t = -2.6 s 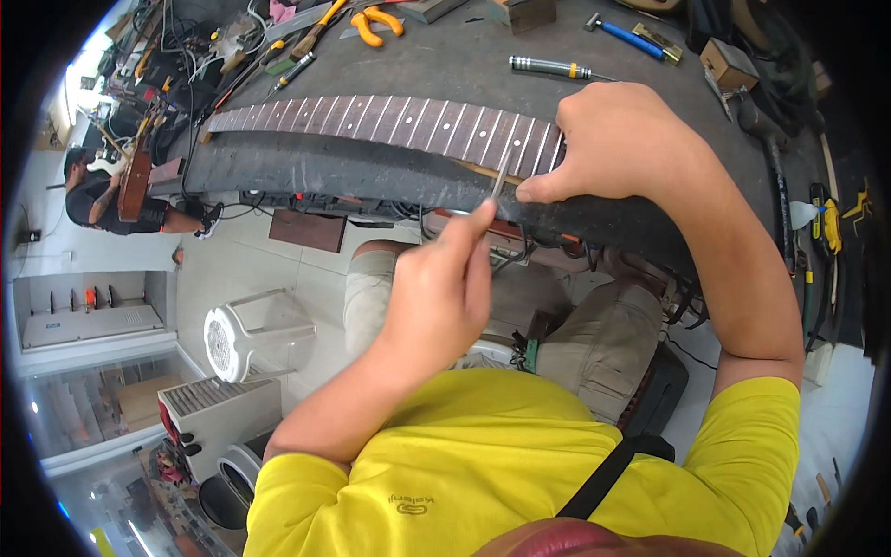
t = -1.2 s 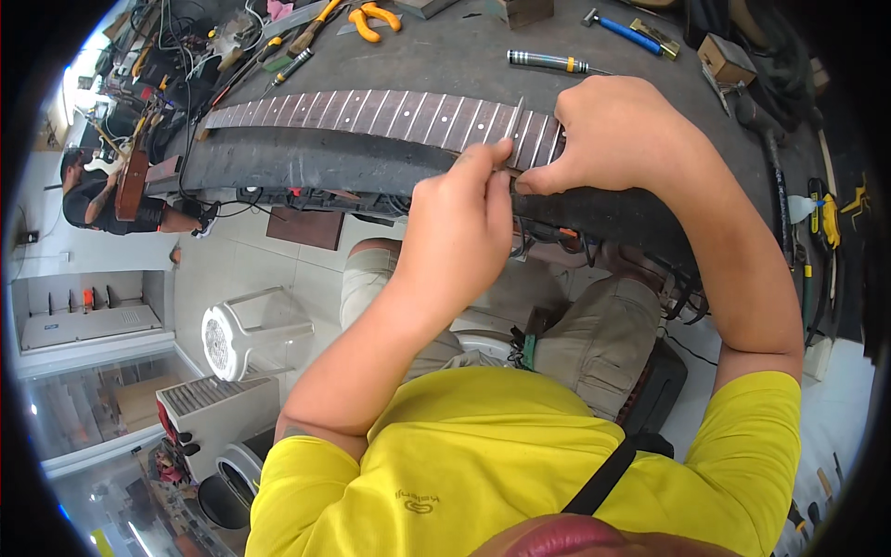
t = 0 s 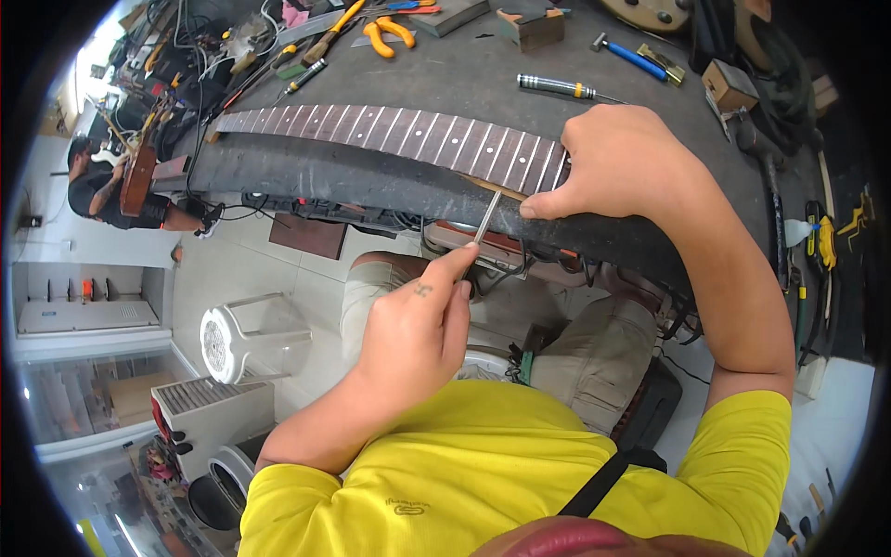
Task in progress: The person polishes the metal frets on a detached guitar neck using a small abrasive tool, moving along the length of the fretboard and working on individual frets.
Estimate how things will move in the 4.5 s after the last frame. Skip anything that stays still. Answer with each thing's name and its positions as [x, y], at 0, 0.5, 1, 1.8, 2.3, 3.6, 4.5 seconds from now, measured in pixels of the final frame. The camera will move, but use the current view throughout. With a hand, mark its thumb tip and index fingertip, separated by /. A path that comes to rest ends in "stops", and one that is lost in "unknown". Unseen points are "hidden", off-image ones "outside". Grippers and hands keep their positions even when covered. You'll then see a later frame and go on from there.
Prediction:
small metal fret file: [484, 226] [503, 155] [488, 199] [494, 212] [511, 189] [508, 221] [524, 180]
left hand: [460, 287]/[469, 242] [481, 215]/[493, 174] [473, 246]/[484, 207] [466, 261]/[480, 218] [487, 241]/[500, 200] [492, 263]/[503, 221] [510, 216]/[516, 186]
right hand: [538, 206]/[603, 183] [538, 206]/[604, 179] [540, 206]/[604, 181] [541, 212]/[607, 175] [541, 216]/[604, 173] [556, 221]/[600, 176] [562, 224]/[604, 178]

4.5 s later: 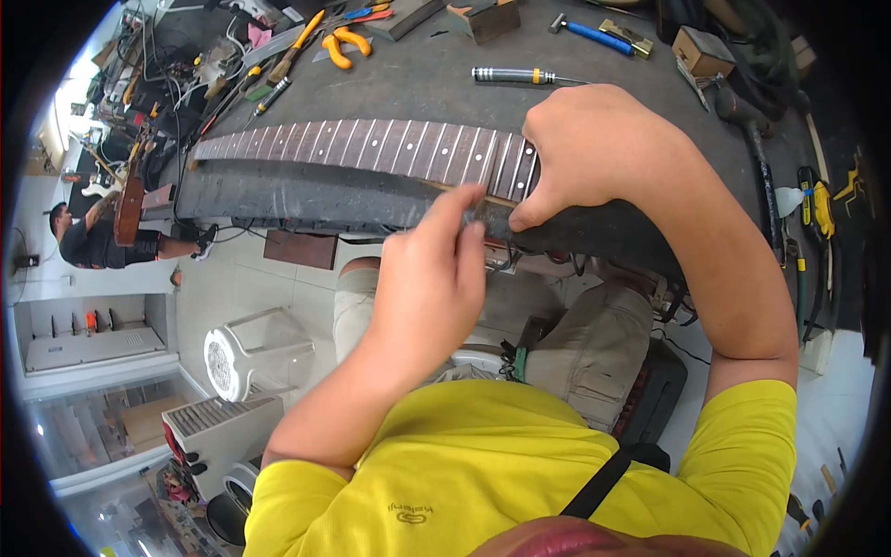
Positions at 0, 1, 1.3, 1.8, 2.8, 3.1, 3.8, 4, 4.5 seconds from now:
small metal fret file: [486, 174] [480, 169] [479, 196] [478, 183] [476, 207] [470, 223] [479, 205] [493, 136] [462, 78]
left hand: [474, 214]/[479, 181] [467, 217]/[469, 183] [470, 236]/[479, 199] [461, 242]/[469, 199] [458, 257]/[465, 213] [460, 262]/[466, 221] [465, 244]/[471, 205] [476, 194]/[479, 159] [446, 144]/[454, 103]

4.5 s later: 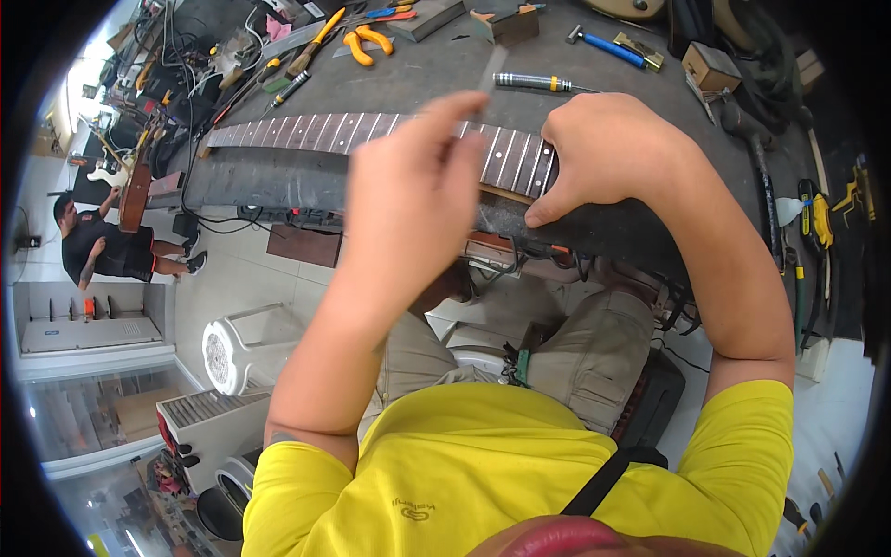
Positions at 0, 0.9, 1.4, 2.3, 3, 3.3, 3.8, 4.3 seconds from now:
small metal fret file: [486, 84] [497, 210] [517, 167] [488, 224] [488, 216] [486, 227] [514, 166] [511, 182]
left hand: [468, 145]/[476, 107] [478, 257]/[493, 212] [486, 236]/[505, 184] [467, 269]/[485, 225] [461, 264]/[480, 224] [465, 271]/[482, 226] [491, 231]/[499, 196] [488, 223]/[501, 186]

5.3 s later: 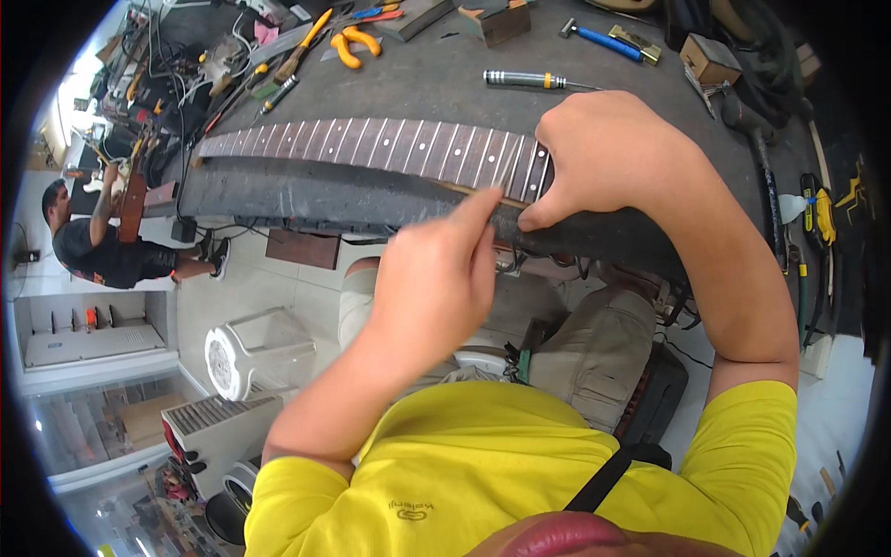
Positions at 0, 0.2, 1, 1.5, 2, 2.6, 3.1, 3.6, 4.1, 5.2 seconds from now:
small metal fret file: [505, 173] [511, 138] [510, 153] [491, 213] [487, 223] [518, 177] [512, 205] [510, 190] [516, 184] [499, 233]
left hand: [485, 217]/[495, 180] [490, 196]/[501, 159] [484, 219]/[498, 172] [464, 267]/[481, 220] [453, 287]/[471, 239] [488, 246]/[505, 202] [489, 259]/[507, 216] [484, 261]/[501, 212] [491, 248]/[507, 199] [480, 282]/[503, 231]

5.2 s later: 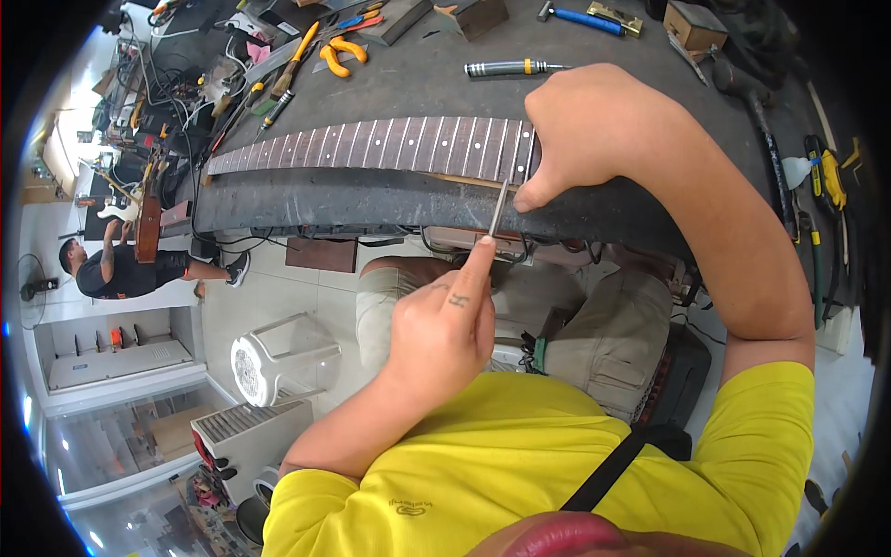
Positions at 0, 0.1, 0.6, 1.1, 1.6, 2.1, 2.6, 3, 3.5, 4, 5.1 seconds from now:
small metal fret file: [496, 220] [501, 187] [517, 142] [504, 164] [518, 134] [505, 173] [519, 129] [513, 156] [512, 128] [507, 168] [501, 185]
left hand: [482, 270]/[498, 218] [481, 251]/[498, 199] [495, 204]/[507, 167] [486, 227]/[498, 188] [496, 204]/[509, 163] [494, 226]/[504, 182] [500, 192]/[511, 156] [492, 214]/[507, 171] [496, 204]/[503, 162] [493, 222]/[501, 200] [485, 233]/[498, 197]

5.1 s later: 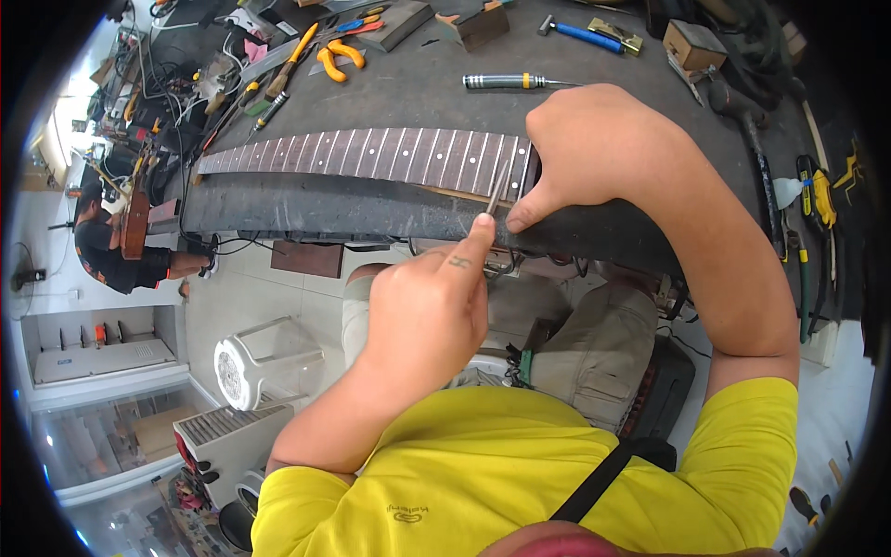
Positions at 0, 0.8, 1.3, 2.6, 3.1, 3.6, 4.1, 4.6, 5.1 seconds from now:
small metal fret file: [494, 199] [480, 250] [496, 204] [506, 143] [496, 183] [508, 145] [493, 181] [509, 135] [495, 203]
left hand: [476, 247]/[491, 211] [452, 311]/[472, 260] [481, 274]/[485, 224] [495, 219]/[499, 175] [487, 230]/[494, 198] [495, 204]/[497, 174] [486, 232]/[488, 196] [494, 197]/[504, 160] [480, 263]/[487, 217]

